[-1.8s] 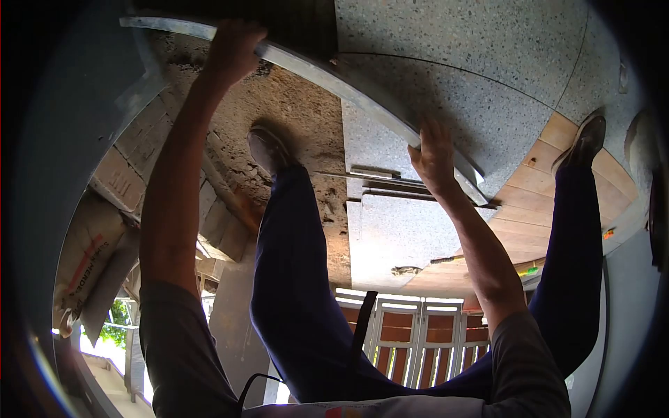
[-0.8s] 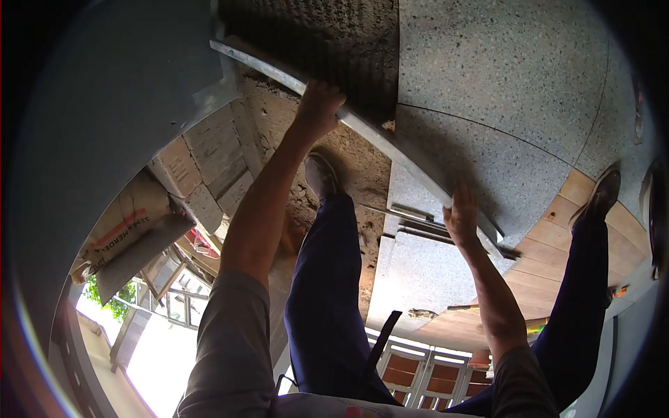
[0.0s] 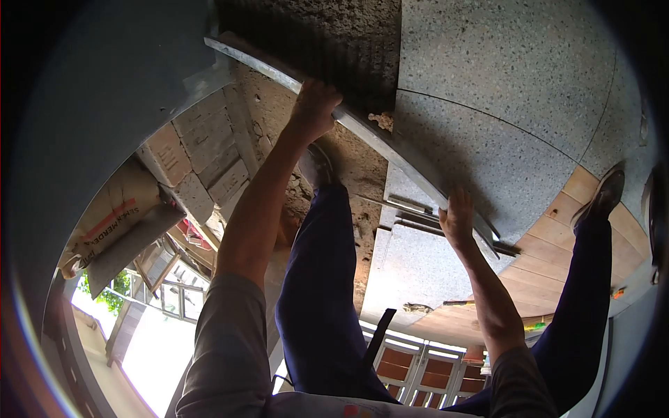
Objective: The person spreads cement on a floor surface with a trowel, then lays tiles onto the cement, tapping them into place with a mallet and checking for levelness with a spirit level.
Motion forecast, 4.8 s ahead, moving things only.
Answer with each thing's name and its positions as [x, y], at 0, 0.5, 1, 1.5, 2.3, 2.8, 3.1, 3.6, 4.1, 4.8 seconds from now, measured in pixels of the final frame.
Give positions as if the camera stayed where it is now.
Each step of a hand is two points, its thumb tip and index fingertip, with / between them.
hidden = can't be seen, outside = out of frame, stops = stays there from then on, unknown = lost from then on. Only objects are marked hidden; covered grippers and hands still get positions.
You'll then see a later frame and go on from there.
long notched metal screed bar: [371, 136] [372, 146] [376, 151] [388, 159] [371, 148] [387, 159] [388, 160] [375, 145] [362, 142] [321, 132]
left hand: [327, 113]/[335, 105] [327, 124]/[336, 115] [328, 122]/[336, 113] [327, 119]/[339, 109] [328, 121]/[338, 116] [325, 118]/[338, 109] [327, 113]/[339, 103] [328, 118]/[337, 112] [316, 118]/[327, 112] [277, 103]/[290, 91]
right hand: [442, 210]/[451, 185] [444, 214]/[452, 189] [443, 214]/[451, 191] [444, 213]/[452, 187] [445, 213]/[452, 189] [443, 214]/[452, 191] [443, 213]/[452, 191] [445, 213]/[452, 193] [439, 213]/[448, 189] [416, 252]/[426, 227]

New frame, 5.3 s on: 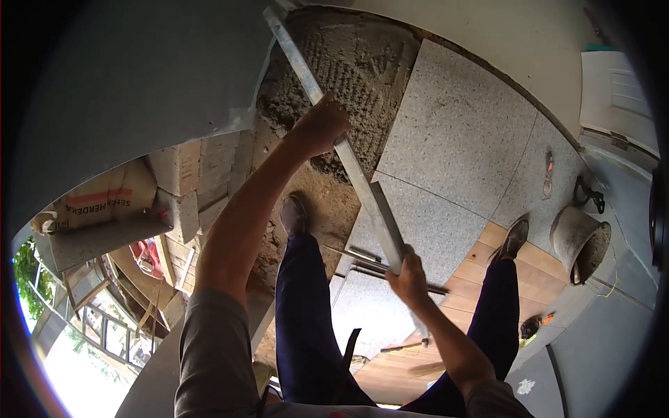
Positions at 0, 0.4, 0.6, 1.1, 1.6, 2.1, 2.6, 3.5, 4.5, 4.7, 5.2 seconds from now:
long notched metal screed bar: [353, 169] [338, 182] [339, 180] [337, 193] [350, 154] [315, 144] [306, 93] [108, 353] [190, 330] [202, 319] [201, 310]
left hand: [329, 135]/[338, 133] [322, 137]/[331, 134] [326, 140]/[334, 137] [322, 136]/[330, 134] [305, 91]/[287, 85] [261, 64]/[268, 91] [120, 90]/[144, 85] [99, 353]/[99, 347] [181, 352]/[182, 355] [192, 351]/[195, 347] [190, 346]/[194, 342]
right hand: [391, 270]/[406, 248] [357, 273]/[370, 262] [358, 277]/[373, 265] [355, 274]/[367, 265] [408, 307]/[423, 301] [401, 310]/[409, 285] [369, 262]/[384, 247] [392, 267]/[391, 229] [345, 259]/[345, 229] [363, 263]/[364, 236] [401, 272]/[404, 246]

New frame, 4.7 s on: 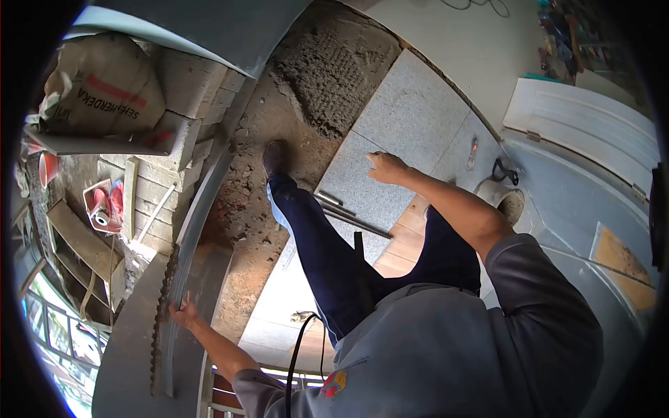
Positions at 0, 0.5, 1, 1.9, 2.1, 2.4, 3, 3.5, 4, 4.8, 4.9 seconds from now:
long notched metal screed bar: [183, 261] [179, 253] [178, 249] [463, 412] stops
left hand: [171, 302]/[172, 299] [166, 298]/[168, 295] [165, 295]/[170, 293] [205, 262]/[201, 268] [251, 195]/[242, 202] [493, 121]/[473, 103] [546, 214]/[541, 202] [553, 241]/[550, 231] [529, 290]/[527, 283] [521, 321]/[519, 316] [519, 328]/[518, 321]
right hand: [373, 172]/[370, 157] [393, 182]/[392, 168] [391, 184]/[390, 170] [434, 188]/[434, 176] [497, 221]/[499, 215] [478, 272]/[478, 270] [463, 316]/[458, 314] [448, 301]/[444, 299] [435, 337]/[432, 333] [445, 350]/[442, 350] [448, 350]/[446, 349]

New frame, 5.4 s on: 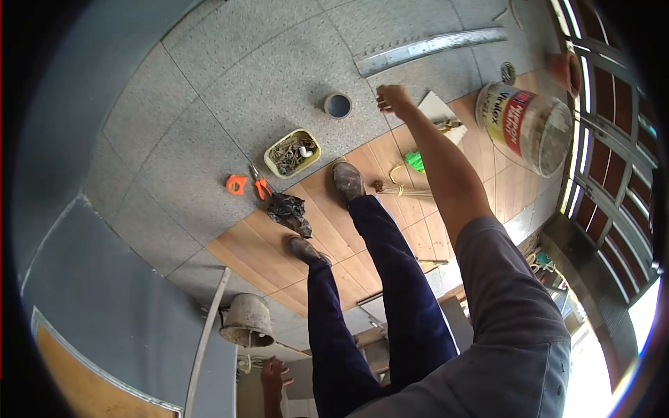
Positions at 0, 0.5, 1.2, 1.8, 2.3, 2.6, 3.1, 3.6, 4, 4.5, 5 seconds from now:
shorter notched metal screed bar: [431, 46] [431, 47] [587, 212] outside outside outside outside [320, 414] [323, 392] [321, 381] [307, 359]
left hand: [280, 363]/[276, 358] [265, 300]/[262, 295] outside/[322, 414] outside outside outside outside outside/[339, 416] [332, 407]/[324, 411] [330, 392]/[328, 392] [317, 364]/[312, 363]
right hand: [376, 88]/[377, 96] [389, 67]/[383, 72] unknown

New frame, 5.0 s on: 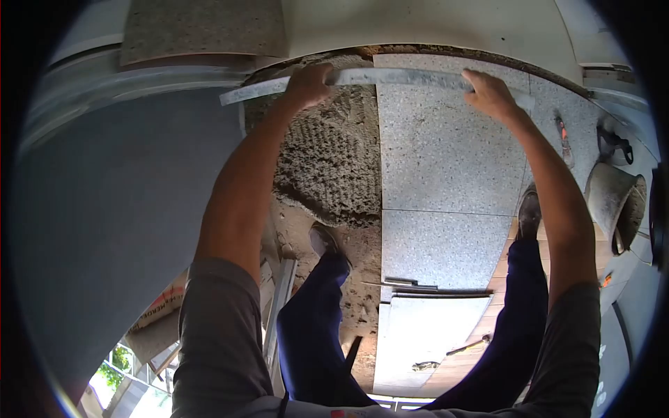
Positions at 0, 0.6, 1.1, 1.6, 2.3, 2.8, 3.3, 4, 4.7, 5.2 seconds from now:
shorter notched metal screed bar: [382, 76] [390, 56] [400, 58] [403, 58] [405, 60] [403, 60] [402, 70] [409, 95] [410, 123] [408, 145]
left hand: [325, 91]/[330, 71] [336, 71]/[336, 52] [360, 67]/[356, 50] [381, 66]/[381, 49] [390, 68]/[390, 56] [387, 70]/[384, 62] [388, 78]/[385, 71] [394, 106]/[390, 95] [393, 135]/[392, 123] [392, 155]/[393, 142]
right hand: [469, 90]/[464, 69] [457, 67]/[454, 48] [476, 66]/[472, 49] [481, 69]/[477, 52] [484, 71]/[479, 54] [484, 73]/[480, 54] [483, 83]/[482, 69] [484, 108]/[484, 98] [482, 134]/[485, 123] [479, 158]/[482, 145]

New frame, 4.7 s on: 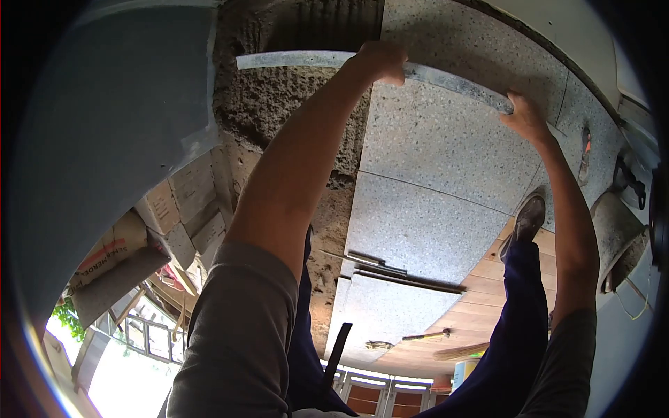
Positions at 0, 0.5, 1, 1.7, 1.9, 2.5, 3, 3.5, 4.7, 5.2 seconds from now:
shorter notched metal screed bar: [418, 72] [409, 98] [394, 141] [381, 173] [381, 178] [382, 185] [380, 192] [380, 203] [354, 197] [336, 191]
left hand: [392, 80]/[394, 67] [386, 104]/[391, 90] [374, 149]/[379, 139] [372, 183]/[376, 175] [371, 187]/[374, 182] [370, 194]/[373, 189] [367, 200]/[371, 194] [366, 210]/[368, 206] [339, 209]/[342, 203] [308, 193]/[317, 182]
right hand: [506, 112]/[511, 100] [495, 138]/[501, 124] [479, 172]/[482, 154] [464, 205]/[467, 185] [461, 212]/[464, 190] [462, 211]/[463, 188] [458, 219]/[459, 198] [455, 225]/[454, 200] [437, 233]/[435, 211] [416, 229]/[416, 210]

